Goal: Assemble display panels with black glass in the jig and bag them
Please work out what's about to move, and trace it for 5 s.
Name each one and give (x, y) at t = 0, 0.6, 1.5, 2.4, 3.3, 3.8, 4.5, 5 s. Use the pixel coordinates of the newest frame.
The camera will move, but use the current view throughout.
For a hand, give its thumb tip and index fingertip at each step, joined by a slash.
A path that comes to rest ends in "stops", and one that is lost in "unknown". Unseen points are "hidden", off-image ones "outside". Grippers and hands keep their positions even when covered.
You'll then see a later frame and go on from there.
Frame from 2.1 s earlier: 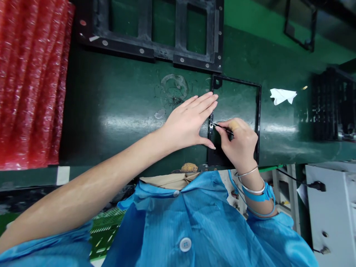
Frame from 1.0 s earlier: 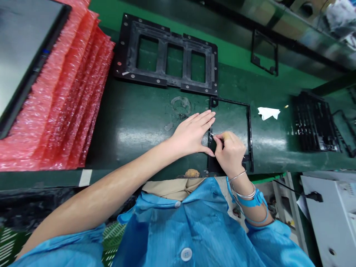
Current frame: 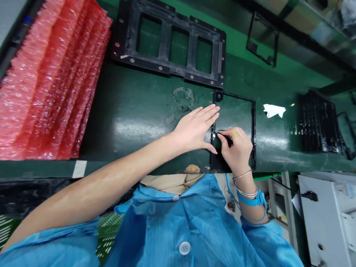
black plastic bezel frame: (234, 130) (234, 130) (234, 130) (228, 143) (328, 137) (338, 130) (331, 135) (331, 135)
black tweezers: (225, 136) (223, 134) (233, 132) (276, 126) (276, 126) (276, 126) (276, 126) (298, 150)
left hand: (215, 152)/(219, 116) (215, 151)/(221, 116) (213, 154)/(219, 116) (215, 130)/(213, 132) unknown
right hand: (221, 133)/(219, 138) (220, 134)/(219, 137) (229, 130)/(228, 135) (236, 175)/(229, 184) (355, 147)/(337, 144) outside/(355, 140) (325, 174)/(315, 169) (306, 151)/(296, 150)

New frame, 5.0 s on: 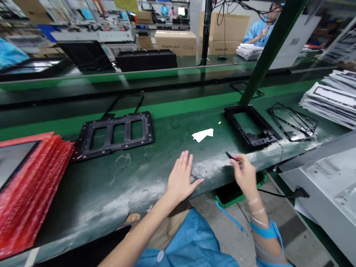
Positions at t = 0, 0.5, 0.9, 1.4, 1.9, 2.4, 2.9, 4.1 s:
black tweezers: (234, 159) (268, 192) (264, 196) (223, 146) stops
black three-window jig: (116, 135) (116, 135) (116, 135) (113, 139) (126, 177) stops
black plastic bezel frame: (123, 105) (123, 105) (123, 105) (123, 105) (123, 105) (63, 112) (55, 113) (120, 168)
right hand: (232, 159)/(232, 160) (269, 192)/(270, 196) (269, 196)/(267, 199) (224, 145)/(227, 145) (162, 162)/(158, 152) (167, 167)/(157, 158) (169, 171)/(165, 158) (152, 171)/(161, 176)

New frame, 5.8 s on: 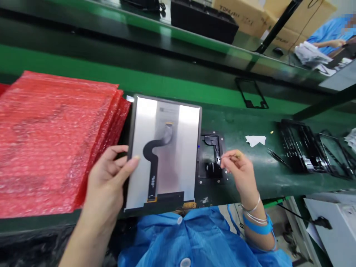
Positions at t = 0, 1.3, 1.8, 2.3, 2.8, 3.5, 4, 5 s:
display panel with flex cable: (165, 154) (183, 137) (195, 150) (203, 158) (198, 159) (196, 156) (194, 157) (184, 156)
left hand: (142, 160)/(123, 152) (177, 139)/(174, 129) (138, 147)/(129, 126) (156, 166)/(150, 140) (158, 169)/(153, 142) (160, 169)/(161, 150) (161, 169)/(160, 151) (212, 167)/(216, 156)
right hand: (224, 157)/(224, 161) (200, 169)/(187, 162) unknown

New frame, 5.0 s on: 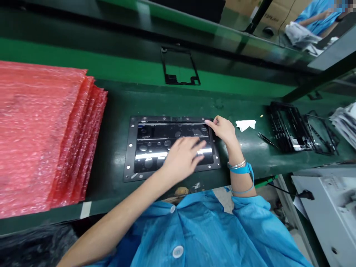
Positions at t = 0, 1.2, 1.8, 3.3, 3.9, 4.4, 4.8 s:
display panel with flex cable: (174, 147) (163, 122) (193, 94) (176, 45) stops
right hand: (205, 122)/(215, 127) (202, 131)/(201, 133) (244, 105)/(238, 115) (243, 123)/(244, 123) (247, 119)/(246, 120) (262, 111)/(259, 117) (271, 111)/(264, 123)

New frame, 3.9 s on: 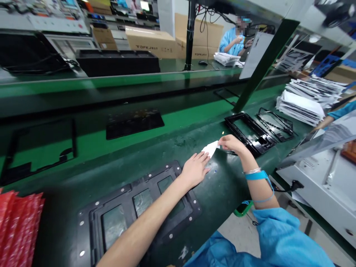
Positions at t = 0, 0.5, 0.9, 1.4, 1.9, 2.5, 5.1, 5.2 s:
black plastic bezel frame: (40, 148) (40, 148) (40, 148) (40, 148) (79, 154) (138, 163) (174, 197) (174, 197)
left hand: (210, 168)/(211, 158) (210, 169)/(211, 158) (172, 147)/(174, 137) (63, 154)/(31, 148) unknown
right hand: (214, 143)/(216, 143) (222, 133)/(222, 138) (221, 141)/(224, 149) (212, 155)/(218, 162) (203, 163)/(207, 171) (171, 193)/(164, 180) (142, 228)/(142, 226) (137, 230)/(133, 224)

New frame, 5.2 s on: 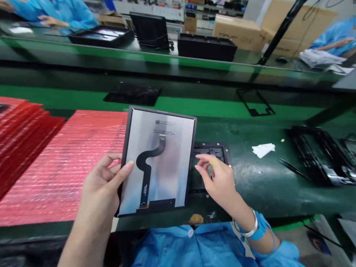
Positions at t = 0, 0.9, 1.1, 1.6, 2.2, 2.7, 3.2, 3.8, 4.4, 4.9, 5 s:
display panel with flex cable: (159, 161) (179, 161) (183, 160) (231, 133) (204, 172) (199, 171) (200, 169) (197, 171) (192, 168) (194, 167) (194, 165)

